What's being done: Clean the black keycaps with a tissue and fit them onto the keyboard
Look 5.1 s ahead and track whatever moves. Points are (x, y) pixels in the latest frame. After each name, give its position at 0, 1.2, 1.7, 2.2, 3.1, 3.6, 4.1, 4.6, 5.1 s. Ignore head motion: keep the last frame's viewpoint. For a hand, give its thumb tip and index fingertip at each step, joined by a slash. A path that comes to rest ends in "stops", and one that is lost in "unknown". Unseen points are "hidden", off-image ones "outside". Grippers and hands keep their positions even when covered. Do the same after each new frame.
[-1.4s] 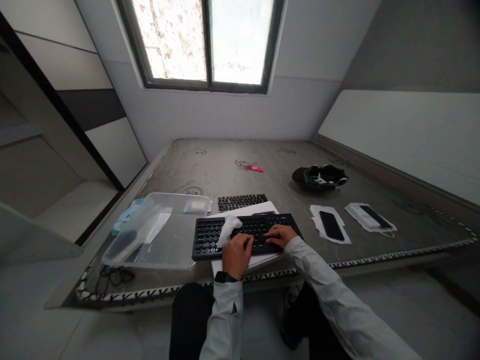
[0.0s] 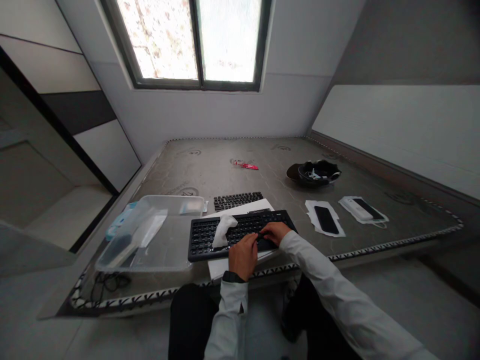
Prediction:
left hand: (255, 243)/(260, 235) (248, 240)/(254, 234) (250, 241)/(256, 235) (250, 241)/(256, 235) (254, 245)/(260, 235) (260, 254)/(260, 236) (249, 244)/(249, 230) (257, 247)/(259, 234) (257, 242)/(255, 230)
right hand: (266, 238)/(260, 234) (265, 236)/(261, 232) (266, 238)/(261, 234) (265, 238)/(260, 234) (265, 237)/(261, 235) (270, 251)/(258, 237) (280, 239)/(273, 229) (273, 243)/(267, 233) (271, 241)/(266, 232)

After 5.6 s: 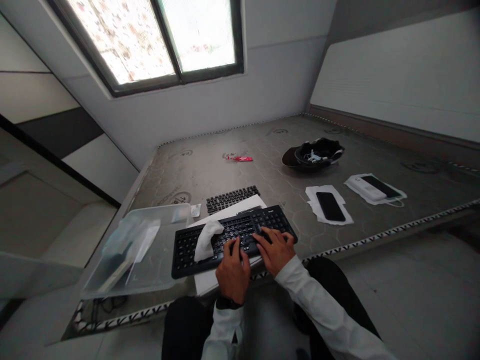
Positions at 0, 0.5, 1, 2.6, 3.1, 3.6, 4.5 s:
white tissue: (206, 239) (206, 239) (206, 239) (206, 239) (206, 239) (206, 239) (235, 262)
black keycap: hidden hidden hidden (261, 189) (210, 238) (189, 250) hidden
left hand: (241, 252)/(239, 238) (240, 253)/(238, 239) (239, 253)/(239, 239) (237, 248)/(237, 245) (208, 245)/(204, 237) (190, 253)/(189, 247) (218, 260)/(223, 250)
right hand: (258, 245)/(253, 234) (260, 243)/(254, 232) (276, 228)/(273, 225) (264, 191)/(264, 189) (213, 242)/(213, 236) (204, 243)/(204, 237) (223, 253)/(221, 259)

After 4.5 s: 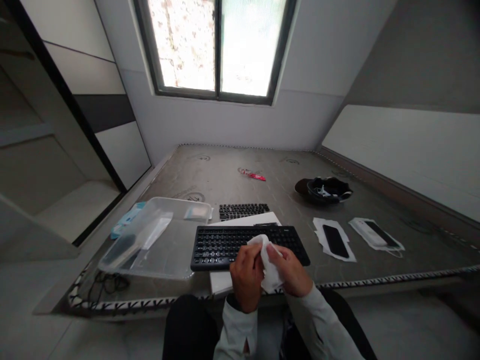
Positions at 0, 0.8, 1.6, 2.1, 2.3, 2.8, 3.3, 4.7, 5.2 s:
white tissue: (268, 262) (285, 284) (298, 285) (299, 288) (300, 291) (310, 289) (306, 284) (302, 281) (277, 269)
black keycap: hidden hidden (278, 257) (288, 263) (288, 263) (298, 264) (295, 263) (291, 260) (241, 239)
left hand: (261, 253)/(264, 246) (272, 264)/(279, 257) (276, 263)/(269, 252) (293, 267)/(287, 269) (296, 275)/(291, 267) (299, 272)/(300, 260) (296, 269)/(294, 259) (296, 267)/(289, 258) (247, 241)/(239, 236)
right hand: (268, 247)/(259, 254) (284, 261)/(276, 248) (303, 262)/(292, 250) (299, 264)/(290, 253) (300, 264)/(290, 257) (308, 260)/(298, 256) (310, 262)/(301, 256) (302, 261)/(299, 260) (279, 250)/(276, 252)

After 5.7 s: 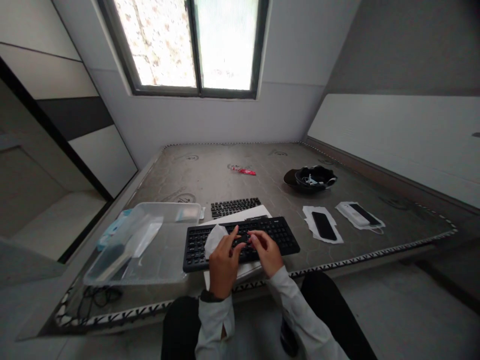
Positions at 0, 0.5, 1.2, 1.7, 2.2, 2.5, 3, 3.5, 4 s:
black keycap: (247, 238) (266, 236) (256, 237) stops
left hand: (242, 244)/(240, 229) (246, 247)/(248, 238) (245, 247)/(250, 243) (253, 250)/(257, 238) stops
right hand: (252, 236)/(248, 234) (264, 233)/(266, 233) (259, 236)/(259, 236) (259, 236)/(259, 235) (259, 239)/(257, 236) (259, 237)/(256, 235) (259, 236)/(257, 236) (260, 240)/(257, 240) (259, 239)/(260, 243)

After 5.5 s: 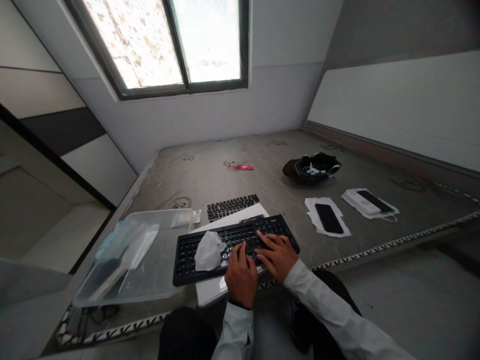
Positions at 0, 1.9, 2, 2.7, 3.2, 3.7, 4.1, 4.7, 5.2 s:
white tissue: (209, 251) (209, 251) (209, 251) (213, 250) (254, 267) (258, 277) (261, 282) (267, 286) (270, 281)
black keycap: hidden (261, 198) (264, 197) (243, 280) hidden hidden hidden hidden hidden
right hand: (259, 255)/(255, 250) (261, 198)/(266, 200) (263, 197)/(268, 200) (245, 278)/(248, 282) (252, 276)/(253, 270) (267, 279)/(258, 273) (267, 270)/(262, 261) (266, 275)/(260, 263) (271, 268)/(265, 260)

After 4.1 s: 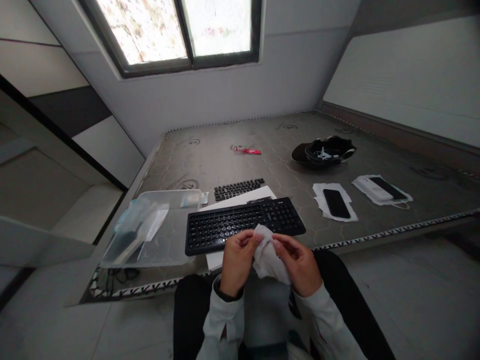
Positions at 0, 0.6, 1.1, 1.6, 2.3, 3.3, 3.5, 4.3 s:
white tissue: (267, 255) (273, 258) (276, 255) (280, 254) (284, 259) (282, 258) (282, 258) (226, 219)
black keycap: hidden hidden hidden hidden (278, 243) hidden hidden (227, 223)
left hand: (263, 235)/(265, 236) (274, 242)/(272, 240) (272, 239)/(273, 238) (274, 236)/(272, 233) (282, 250)/(279, 232) (275, 246)/(278, 239) (273, 244)/(278, 235) (230, 229)/(226, 218)
right hand: (274, 243)/(270, 236) (274, 248)/(267, 238) (278, 243)/(272, 236) (282, 241)/(279, 237) (282, 240)/(281, 236) (283, 241)/(275, 236) (281, 241)/(279, 238) (235, 218)/(234, 210)

